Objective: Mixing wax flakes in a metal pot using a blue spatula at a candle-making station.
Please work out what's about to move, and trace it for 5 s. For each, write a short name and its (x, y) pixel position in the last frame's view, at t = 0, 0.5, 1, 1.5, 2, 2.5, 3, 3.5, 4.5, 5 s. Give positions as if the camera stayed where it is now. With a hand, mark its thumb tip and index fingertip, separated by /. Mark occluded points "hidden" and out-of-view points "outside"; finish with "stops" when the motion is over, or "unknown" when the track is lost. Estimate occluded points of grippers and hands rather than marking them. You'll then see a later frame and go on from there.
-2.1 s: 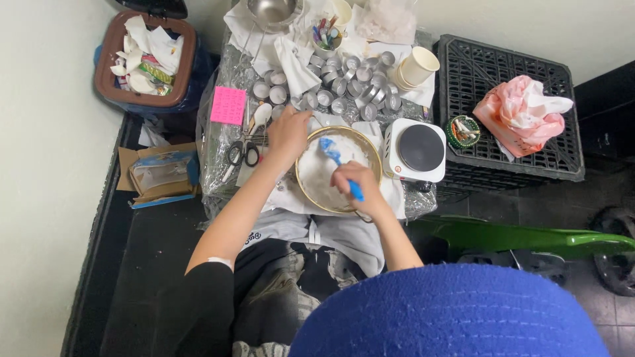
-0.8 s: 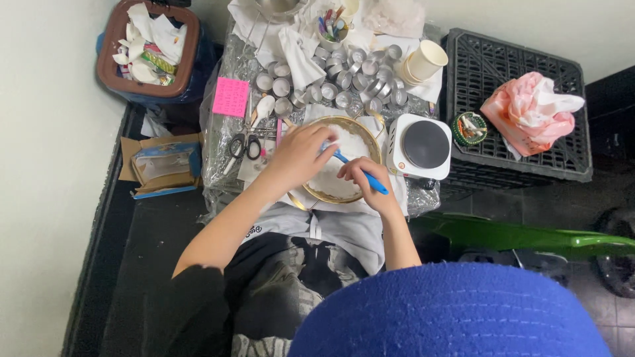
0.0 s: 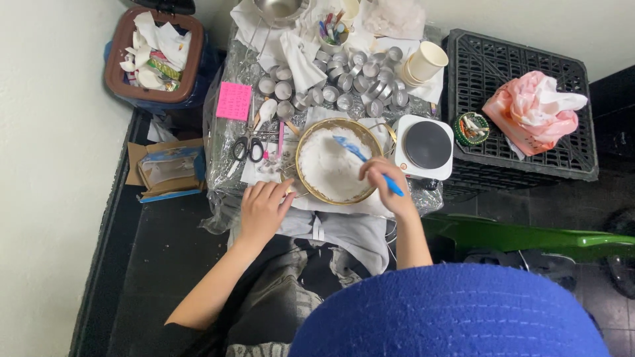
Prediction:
blue silicone spatula: (369, 165) (369, 196) (328, 201) (359, 173) (377, 170) (367, 188) (345, 191) (356, 195) (376, 189) (359, 194)
left hand: (293, 196)/(292, 182) (283, 165)/(284, 157) (283, 164)/(287, 156) (288, 173)/(289, 169) (309, 206)/(306, 203) (330, 223)/(329, 207) (310, 161)/(296, 131) (315, 157)/(313, 151) (273, 167)/(266, 157) (266, 155)/(260, 157)
right hand: (370, 171)/(370, 184) (372, 204)/(384, 206) (320, 213)/(337, 217) (352, 179)/(360, 188) (375, 177)/(380, 188) (364, 190)/(369, 205) (340, 200)/(345, 209) (358, 201)/(359, 215) (396, 199)/(380, 199) (363, 239)/(367, 208)

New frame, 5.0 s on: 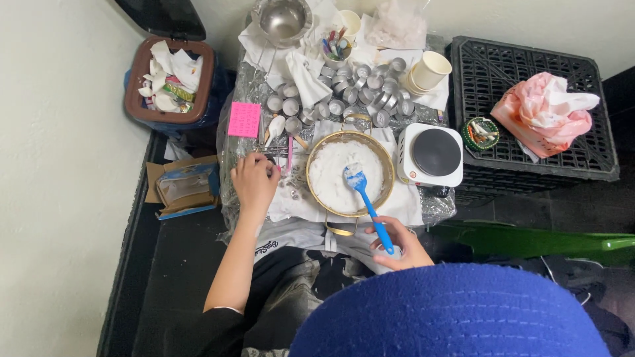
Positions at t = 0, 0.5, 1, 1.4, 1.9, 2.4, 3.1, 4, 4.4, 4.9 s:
blue silicone spatula: (368, 204) (369, 198) (372, 191) (369, 196) (366, 201) (373, 207) (369, 204) (363, 207) (372, 207) (372, 203)
thin metal stick: hidden (272, 155) (312, 172) (349, 187) (346, 187) (343, 175) (350, 183) (334, 174) (339, 176) (351, 191)
left hand: (276, 169)/(271, 172) (283, 168)/(276, 167) (317, 190)/(319, 183) (344, 194)/(344, 192) (342, 192)/(340, 191) (334, 184)/(333, 185) (343, 191)/(342, 192) (329, 182)/(326, 186) (331, 187)/(328, 188) (343, 200)/(342, 200)
right hand: (373, 249)/(377, 219) (378, 233)/(381, 221) (381, 228)/(382, 206) (373, 228)/(376, 210) (373, 232)/(375, 215) (381, 241)/(383, 224) (380, 235)/(379, 219) (370, 241)/(371, 224) (379, 238)/(383, 221) (380, 231)/(383, 220)

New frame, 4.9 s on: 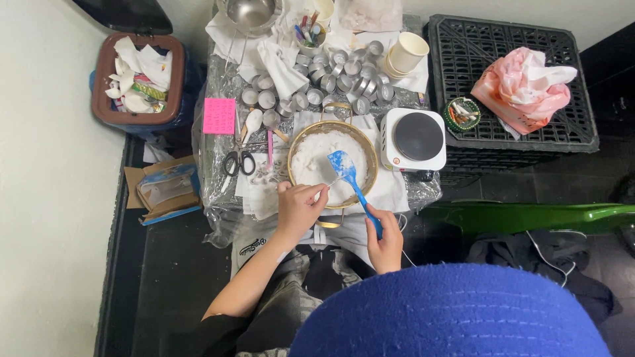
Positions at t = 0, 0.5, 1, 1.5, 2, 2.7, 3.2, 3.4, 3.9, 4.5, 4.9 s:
blue silicone spatula: (357, 191) (358, 200) (350, 200) (372, 196) (359, 192) (349, 198) (357, 197) (358, 195) (353, 199) (350, 196) (376, 189)
thin metal stick: (334, 181) (319, 169) (333, 186) (324, 170) (340, 185) (333, 188) (309, 168) (327, 179) (316, 174) (331, 182) (314, 172)
left hand: (326, 191)/(326, 191) (314, 178)/(313, 180) (333, 192)/(331, 196) (317, 181)/(315, 184) (331, 197)/(331, 197) (329, 194)/(329, 195) (303, 180)/(302, 185) (320, 190)/(319, 188) (312, 183)/(311, 187) (326, 194)/(323, 199) (306, 185)/(306, 184)
right hand: (367, 219)/(369, 208) (368, 226)/(369, 216) (363, 227)/(364, 215) (383, 225)/(386, 213) (370, 221)/(372, 209) (361, 225)/(362, 213) (370, 224)/(370, 212) (370, 223)/(371, 210) (364, 226)/(365, 215) (363, 223)/(365, 214) (381, 222)/(383, 210)

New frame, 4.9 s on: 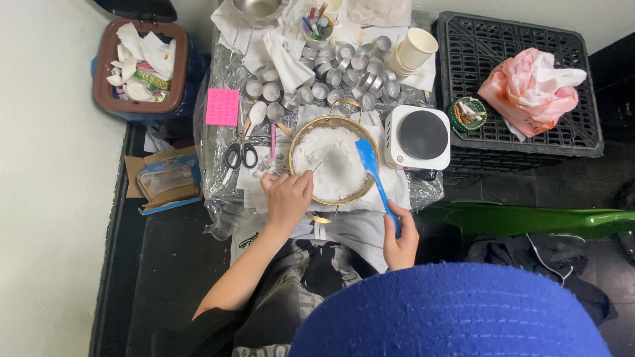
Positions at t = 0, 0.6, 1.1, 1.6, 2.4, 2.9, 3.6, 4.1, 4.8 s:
blue silicone spatula: (379, 184) (355, 194) (355, 194) (368, 187) (379, 181) (336, 185) (336, 178) (338, 159) (327, 159)
thin metal stick: (317, 166) (322, 173) (323, 173) (320, 172) (284, 162) hidden hidden hidden hidden
left hand: (309, 179)/(309, 178) (308, 187)/(317, 175) (307, 186)/(317, 175) (309, 182)/(312, 174) (288, 170)/(286, 167) (310, 196)/(288, 175) (311, 213)/(292, 181) (283, 181)/(277, 162) (277, 127)/(277, 119)
right hand: (382, 218)/(385, 205) (368, 220)/(370, 210) (369, 217)/(369, 207) (376, 215)/(376, 203) (388, 211)/(392, 198) (353, 210)/(349, 197) (349, 200)/(349, 192) (350, 177)/(350, 168) (344, 174)/(343, 164)

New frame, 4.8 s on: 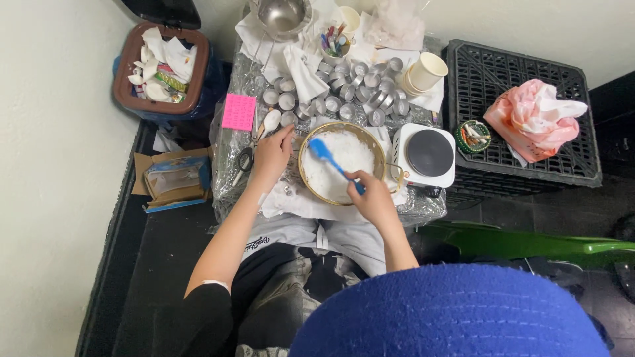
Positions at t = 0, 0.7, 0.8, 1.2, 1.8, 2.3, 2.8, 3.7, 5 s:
blue silicone spatula: (336, 166) (334, 182) (340, 195) (351, 170) (385, 175) (357, 196) (344, 179) (380, 202) (392, 192)
gold two-handled pot of wax flakes: (341, 164) (339, 167) (339, 165) (342, 167) (348, 174) (348, 165) (343, 178) (337, 170) (345, 175)
left hand: (290, 132)/(292, 124) (312, 114)/(313, 111) (312, 113)/(312, 109) (328, 114)/(326, 104) (373, 120)/(374, 118) (332, 228)/(327, 214) (302, 179)/(295, 171) (325, 122)/(328, 122) (332, 196)/(330, 184)
right hand: (352, 181)/(351, 171) (351, 197)/(347, 190) (359, 207)/(356, 202) (365, 184)/(364, 175) (400, 191)/(396, 180) (379, 208)/(374, 198) (367, 192)/(363, 183) (398, 214)/(392, 207) (407, 221)/(402, 199)

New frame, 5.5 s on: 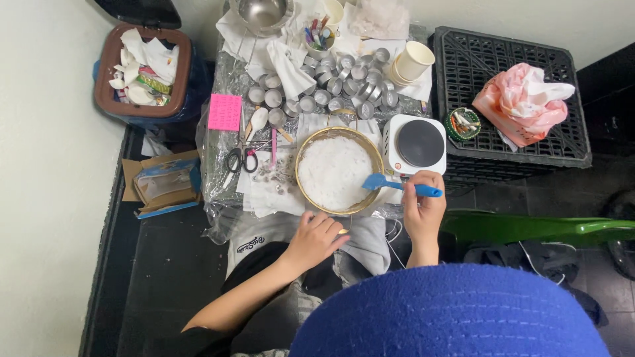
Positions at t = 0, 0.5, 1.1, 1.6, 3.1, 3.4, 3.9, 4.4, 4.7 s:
blue silicone spatula: (401, 185) (369, 143) (348, 126) (368, 184) (390, 156) (395, 169) (366, 200) (358, 177) (378, 173)
left hand: (347, 241)/(341, 229) (346, 232)/(327, 232) (347, 228)/(329, 229) (345, 230)/(328, 230) (345, 232)/(326, 232) (344, 231)/(325, 231) (342, 231)/(324, 232) (334, 227)/(319, 227) (322, 221)/(309, 218)
right hand: (407, 182)/(406, 183) (380, 135)/(378, 137) (348, 102)/(349, 109) (384, 167)/(377, 175) (401, 137)/(395, 146) (415, 156)/(404, 161) (376, 202)/(371, 202) (362, 194)/(363, 189) (391, 185)/(387, 181)

